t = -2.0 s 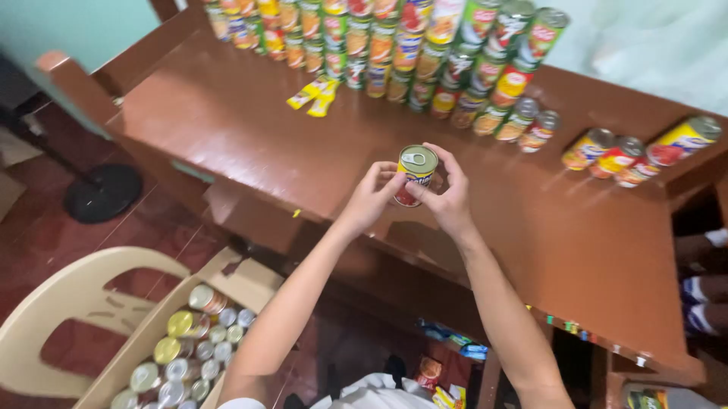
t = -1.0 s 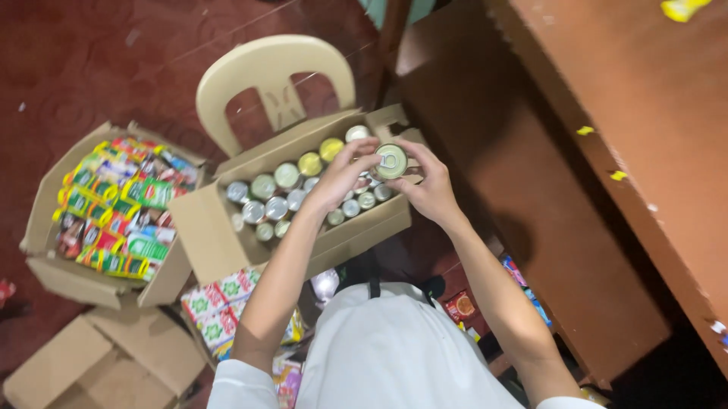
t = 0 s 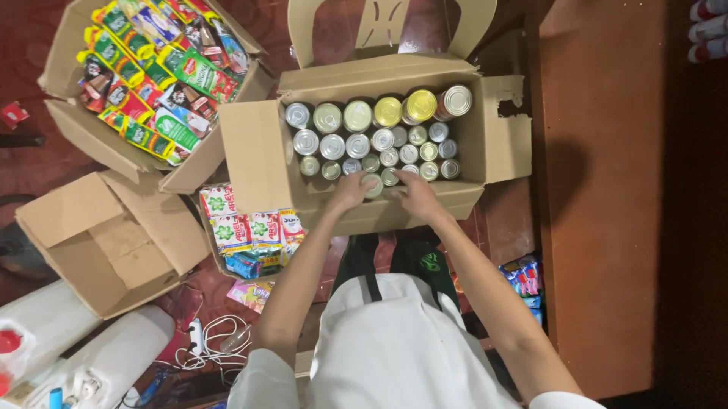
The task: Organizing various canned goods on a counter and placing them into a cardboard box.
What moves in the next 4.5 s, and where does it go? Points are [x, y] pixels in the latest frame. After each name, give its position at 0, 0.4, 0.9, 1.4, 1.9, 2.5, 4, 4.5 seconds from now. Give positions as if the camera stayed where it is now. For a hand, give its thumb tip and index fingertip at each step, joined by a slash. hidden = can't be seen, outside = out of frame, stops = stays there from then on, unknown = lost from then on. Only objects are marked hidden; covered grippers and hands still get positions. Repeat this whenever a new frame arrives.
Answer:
yellow and red pull-tab can: [371, 185] [372, 182] [375, 176] [375, 168] [375, 172] [375, 176] [364, 181] [370, 183]
left hand: [376, 181]/[368, 173] [375, 183]/[364, 185] [365, 178]/[361, 187] [382, 174]/[373, 161] [375, 182]/[365, 165] [374, 182]/[363, 171] [366, 184]/[352, 184] [372, 183]/[356, 186]
right hand: [393, 193]/[393, 170] [397, 188]/[397, 183] [395, 185]/[395, 177] [398, 183]/[395, 176] [399, 183]/[396, 174] [399, 181]/[398, 173] [402, 179]/[399, 170] [405, 187]/[399, 175]

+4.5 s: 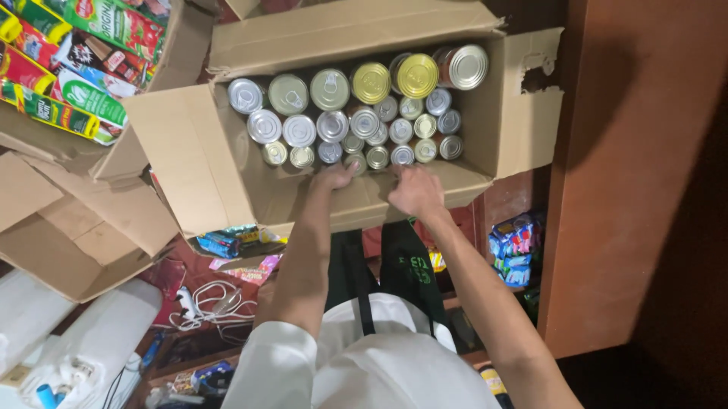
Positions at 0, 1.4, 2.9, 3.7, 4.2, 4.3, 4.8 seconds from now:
left hand: [358, 163]/[339, 162] [315, 190]/[311, 158] outside outside outside outside outside
right hand: [398, 192]/[390, 171] [404, 191]/[400, 179] outside outside outside outside outside

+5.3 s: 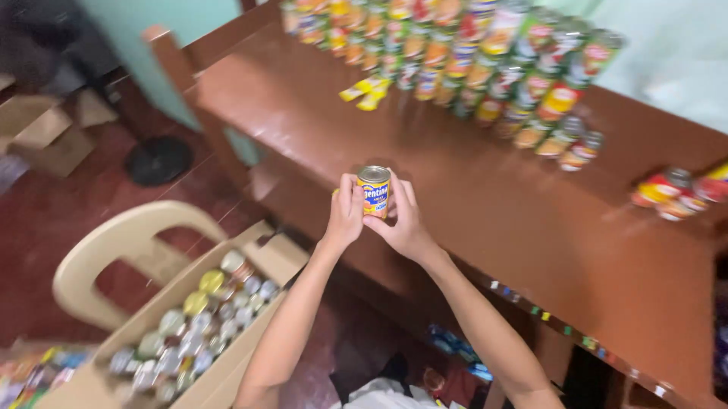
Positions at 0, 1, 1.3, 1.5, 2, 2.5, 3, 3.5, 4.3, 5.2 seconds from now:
yellow and blue Argentina can: [374, 192] [144, 399] [139, 386] [148, 366] [158, 375] [186, 383] [181, 378] [188, 369] [183, 374] [199, 382]
left hand: [360, 184]/[363, 184] [143, 400]/[158, 383] [131, 389]/[148, 374] [143, 368]/[161, 360] [146, 374]/[158, 373] [176, 380]/[187, 379] [174, 374]/[182, 378] [182, 366]/[190, 371] [176, 371]/[182, 377] [203, 382]/[189, 386]
right hand: [366, 220]/[388, 169] outside/[140, 381] [154, 391]/[130, 369] [162, 373]/[140, 351] [174, 372]/[164, 360] [208, 363]/[215, 360] [204, 362]/[210, 360] [199, 361]/[204, 360] stops

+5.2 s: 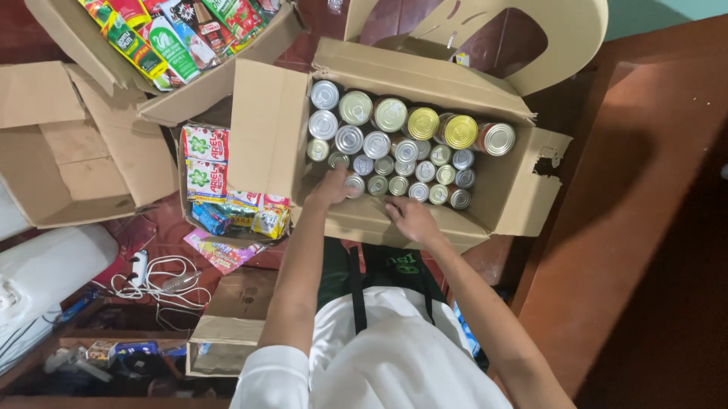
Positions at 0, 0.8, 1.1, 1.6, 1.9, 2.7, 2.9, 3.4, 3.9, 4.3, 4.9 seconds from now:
left hand: [356, 191]/[342, 170] [362, 186]/[346, 158] [353, 177]/[348, 161] [358, 184]/[338, 158] [341, 177]/[338, 173] [335, 161]/[336, 167] [335, 161]/[337, 161] [338, 162]/[340, 165] [330, 166]/[332, 168] [349, 172]/[349, 172] [380, 192]/[384, 193]

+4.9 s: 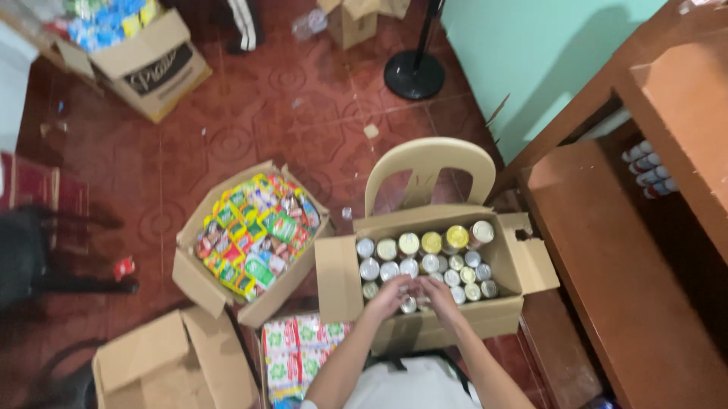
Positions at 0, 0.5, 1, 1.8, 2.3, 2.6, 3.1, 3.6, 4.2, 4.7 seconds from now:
yellow and red pull-tab can: hidden hidden hidden outside outside outside outside outside outside [522, 393]
left hand: [408, 276]/[412, 278] [466, 277]/[475, 281] [694, 372]/[709, 367] outside outside outside outside outside outside [511, 391]/[490, 370]
right hand: [422, 279]/[414, 280] [490, 288]/[473, 282] outside outside outside outside outside outside outside outside/[525, 366]

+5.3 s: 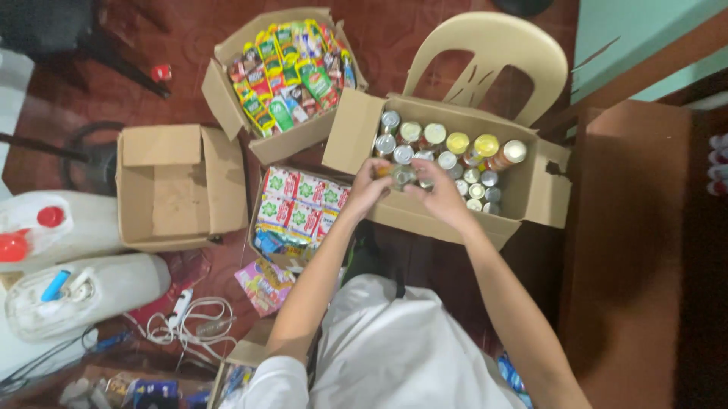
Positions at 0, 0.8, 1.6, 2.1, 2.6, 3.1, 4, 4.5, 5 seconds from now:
yellow and red pull-tab can: [399, 176] [393, 166] [376, 177] [367, 183] stops
left hand: [393, 179]/[386, 164] [393, 162]/[391, 164] [376, 186]/[375, 186] [384, 195]/[383, 199] [393, 193]/[389, 195] [390, 195]/[386, 197] [416, 208]/[408, 203] [435, 223]/[426, 213] [468, 233]/[459, 222]
right hand: [406, 190]/[411, 161] [404, 177]/[405, 171] [404, 192]/[406, 189] [400, 193]/[402, 195] [396, 190]/[397, 191] [397, 192]/[398, 193] [449, 223]/[451, 204] [475, 238]/[476, 211] [496, 256]/[499, 239]

